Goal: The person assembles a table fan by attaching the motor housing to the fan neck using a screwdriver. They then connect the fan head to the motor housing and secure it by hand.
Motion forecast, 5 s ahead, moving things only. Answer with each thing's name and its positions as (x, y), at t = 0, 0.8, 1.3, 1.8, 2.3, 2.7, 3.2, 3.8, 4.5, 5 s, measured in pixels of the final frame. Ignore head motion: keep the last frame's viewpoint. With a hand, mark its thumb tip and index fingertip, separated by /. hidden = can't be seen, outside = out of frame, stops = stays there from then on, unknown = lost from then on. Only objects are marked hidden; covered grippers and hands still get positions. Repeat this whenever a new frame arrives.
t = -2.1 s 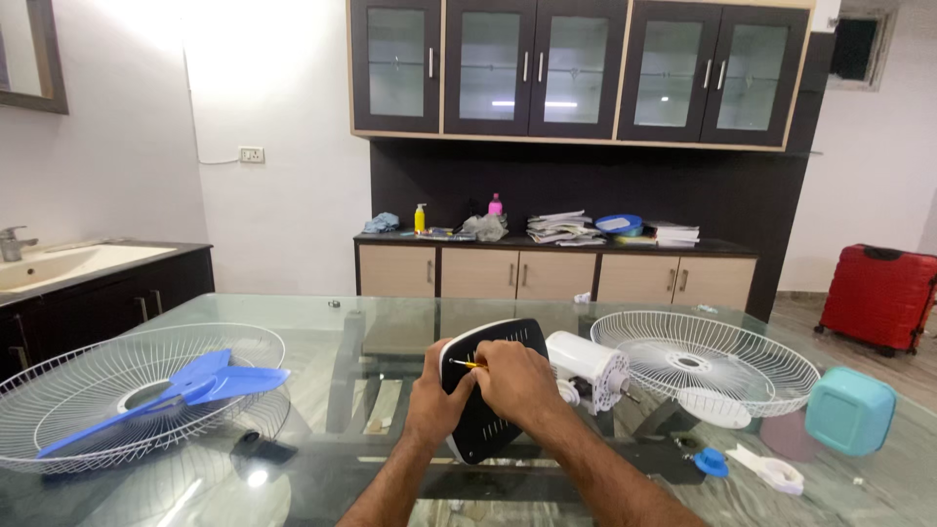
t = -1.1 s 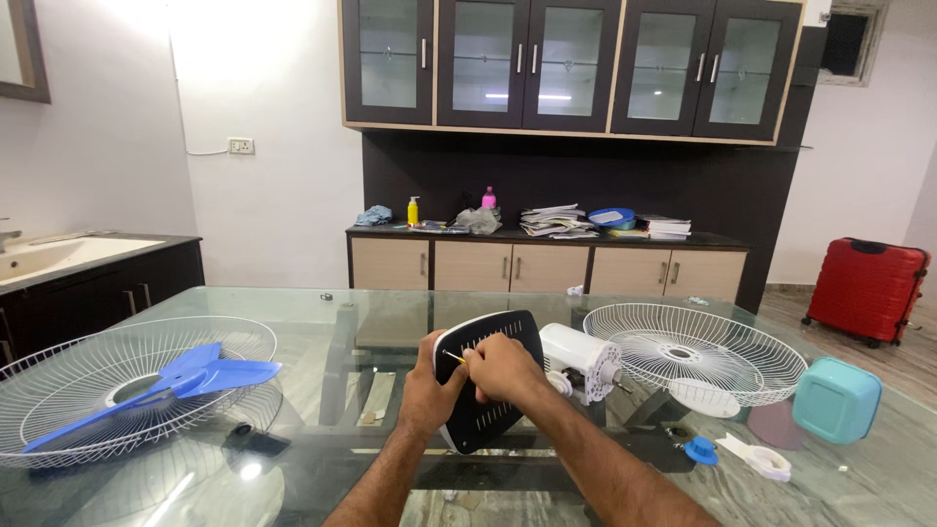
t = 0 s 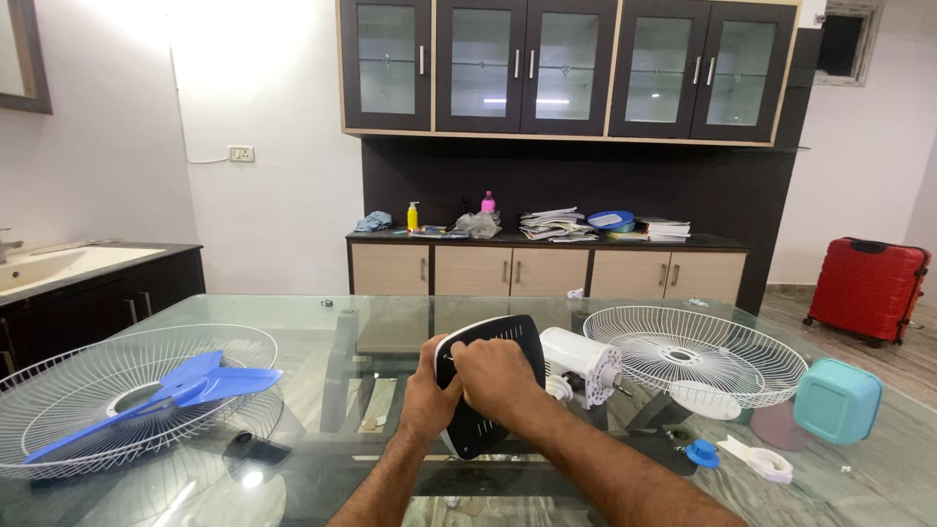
table fan body with black vented base: (490, 386) (494, 386) (492, 383) (492, 384) (492, 381) (490, 384) (467, 388) (453, 396) stops
small yellow screwdriver: (454, 359) (453, 358) (453, 357) (454, 356) (456, 356) (457, 355) (557, 391) (630, 405) (745, 385) (679, 439)
left hand: (464, 369)/(444, 337) (464, 371)/(446, 335) (469, 369)/(444, 337) (471, 371)/(447, 334) (465, 365)/(445, 333) (470, 370)/(445, 335) (441, 370)/(424, 332) (475, 376)/(468, 323) (469, 384)/(473, 328) (469, 381)/(474, 327)
right hand: (471, 380)/(473, 369) (461, 375)/(464, 368) (466, 370)/(467, 364) (472, 364)/(470, 353) (468, 369)/(467, 368) (462, 363)/(457, 359) (550, 393)/(548, 382) (631, 411)/(624, 402) (721, 386)/(716, 370) (670, 455)/(665, 434)

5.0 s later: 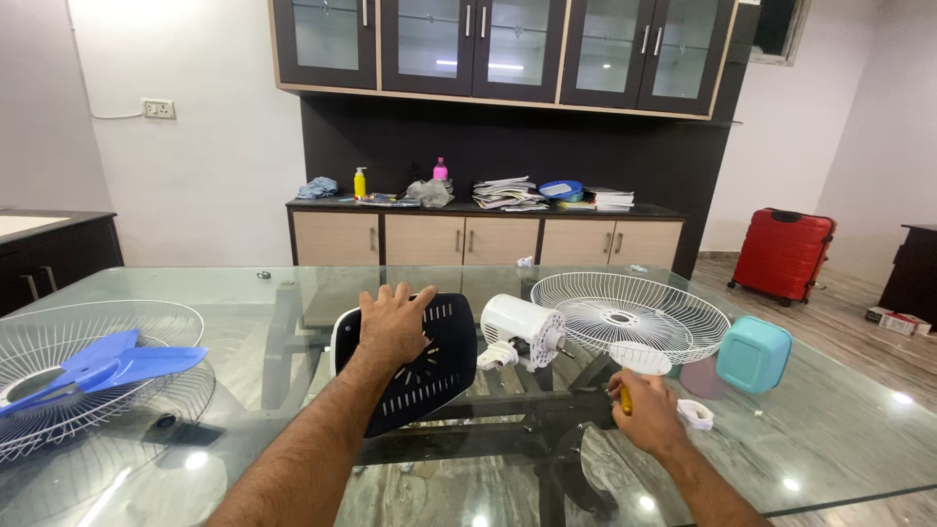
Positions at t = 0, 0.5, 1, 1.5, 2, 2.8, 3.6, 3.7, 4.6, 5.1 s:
table fan body with black vented base: (406, 362) (406, 362) (404, 367) (406, 366) (405, 366) (406, 368) (403, 369) (405, 369) (398, 381) (406, 377)
small yellow screwdriver: (625, 395) (622, 403) (643, 392) (630, 383) (669, 395) (643, 401) (642, 388) (633, 364) (552, 351) (513, 322)
left hand: (426, 344)/(431, 291) (426, 345)/(433, 290) (421, 348)/(435, 305) (423, 346)/(437, 303) (424, 345)/(437, 301) (425, 348)/(436, 301) (420, 348)/(433, 302) (422, 348)/(434, 301) (465, 329)/(443, 302) (458, 334)/(466, 321)
right hand: (617, 410)/(613, 391) (611, 410)/(608, 398) (627, 389)/(623, 380) (610, 410)/(610, 405) (655, 382)/(656, 390) (630, 397)/(626, 393) (628, 390)/(630, 377) (622, 389)/(618, 379) (532, 356)/(533, 353) (492, 323)/(487, 321)

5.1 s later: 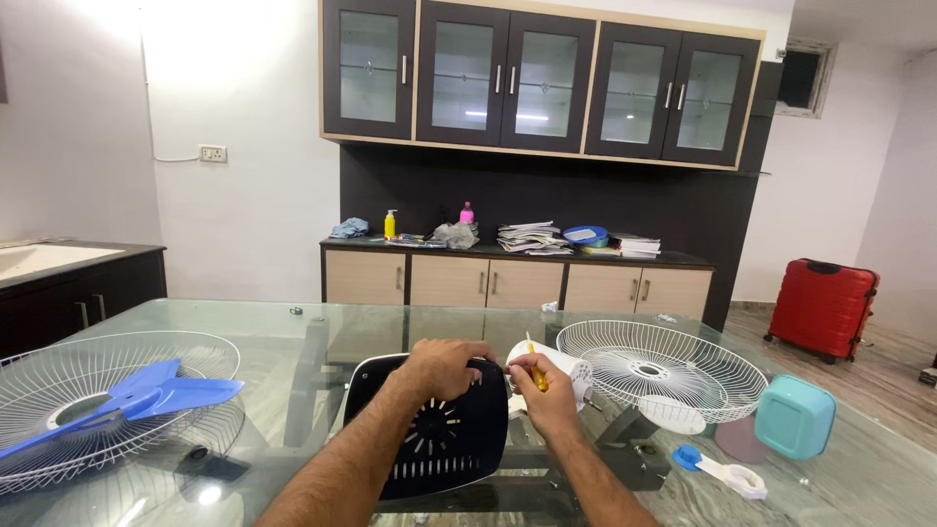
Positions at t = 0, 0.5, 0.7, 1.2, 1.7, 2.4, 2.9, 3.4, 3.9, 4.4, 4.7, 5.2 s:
small yellow screwdriver: (536, 369) (526, 377) (523, 380) (530, 389) (518, 378) (518, 372) (519, 372) (540, 380) (528, 394) stops
left hand: (480, 379)/(488, 366) (484, 357)/(464, 367) (488, 362)/(459, 379) (488, 368)/(466, 382) (490, 367)/(467, 376) (494, 364)/(469, 366) (490, 360)/(467, 366) (486, 362)/(468, 361) (474, 363)/(474, 364) stops
right hand: (514, 368)/(509, 366) (502, 378)/(502, 374) (500, 378)/(500, 375) (508, 385)/(503, 383) (494, 378)/(493, 375) (494, 373)/(499, 374) (493, 365)/(499, 373) (528, 377)/(531, 365) (518, 394)/(516, 381) stops

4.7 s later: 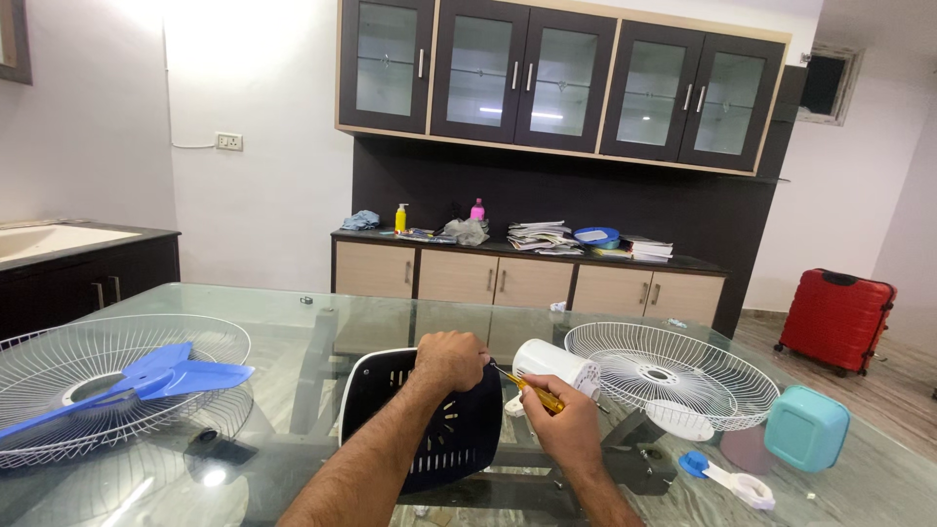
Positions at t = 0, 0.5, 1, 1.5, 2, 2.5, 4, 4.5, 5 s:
small yellow screwdriver: (534, 391) (536, 390) (518, 374) (519, 365) (522, 360) (516, 361) (510, 357) (515, 367) (516, 366)
right hand: (525, 391)/(524, 376) (527, 390)/(525, 377) (524, 379)/(525, 368) (524, 369)/(532, 366) (525, 368)/(530, 357) (517, 369)/(530, 359) (510, 365)/(529, 351) (514, 373)/(529, 367) (518, 369)/(532, 364)

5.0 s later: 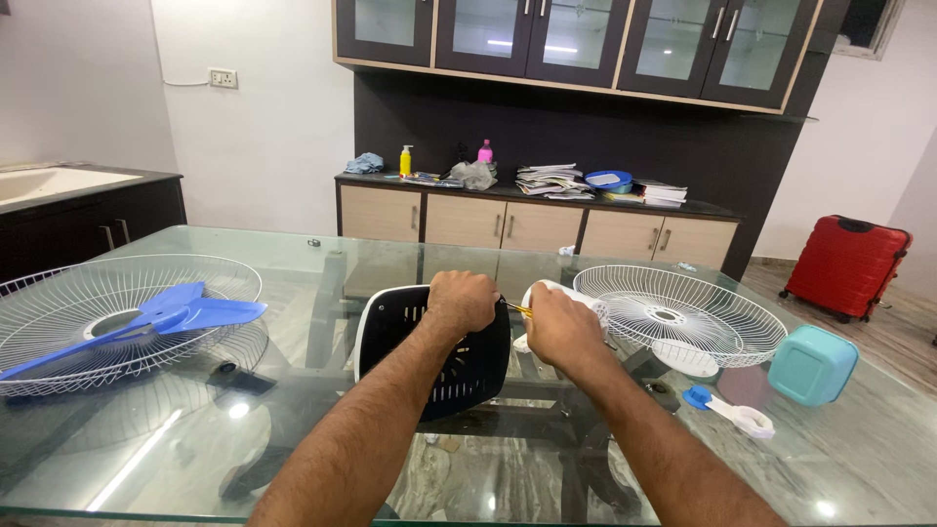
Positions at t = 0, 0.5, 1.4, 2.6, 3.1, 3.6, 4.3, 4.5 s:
small yellow screwdriver: (524, 312) (519, 313) (514, 309) (507, 306) (505, 303) (506, 306) (503, 305) (534, 333)
left hand: (495, 299)/(489, 304) (494, 301)/(483, 305) (493, 305)/(481, 307) stops
right hand: (526, 315)/(541, 310) (515, 312)/(528, 310) (521, 314)/(527, 316) (514, 307)/(522, 302) (514, 311)/(510, 314) (519, 307)/(518, 299) (503, 306)/(509, 316) (530, 316)/(534, 326)

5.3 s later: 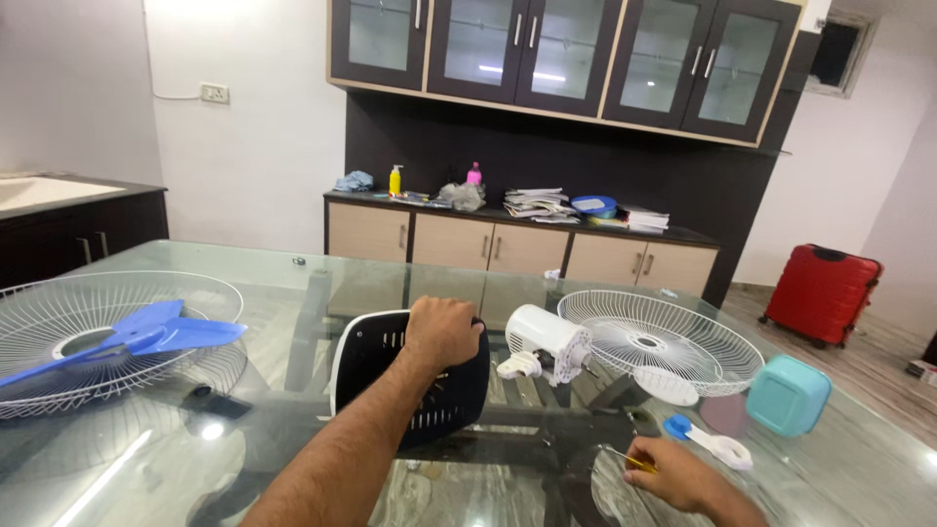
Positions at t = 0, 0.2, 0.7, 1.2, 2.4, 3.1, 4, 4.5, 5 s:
table fan body with black vented base: (411, 378) (414, 376) (415, 371) (414, 370) (423, 371) stops
small yellow screwdriver: (637, 463) (640, 460) (552, 391) (509, 405) (504, 396) (487, 393) (514, 394) (518, 409) (519, 415)
left hand: (478, 329)/(463, 326) (476, 329)/(468, 319) (481, 339)/(477, 301) (478, 345)/(440, 318) (486, 343)/(445, 321) (486, 341)/(448, 317) (484, 339)/(444, 311) (473, 355)/(452, 301) (473, 356)/(451, 307)
right hand: (625, 479)/(635, 469) (630, 472)/(640, 468) (539, 397)/(541, 401) (490, 414)/(494, 415) (490, 404)/(499, 410) (489, 399)/(499, 406) (518, 405)/(521, 396) (515, 419)/(514, 401) (513, 422)/(516, 410)

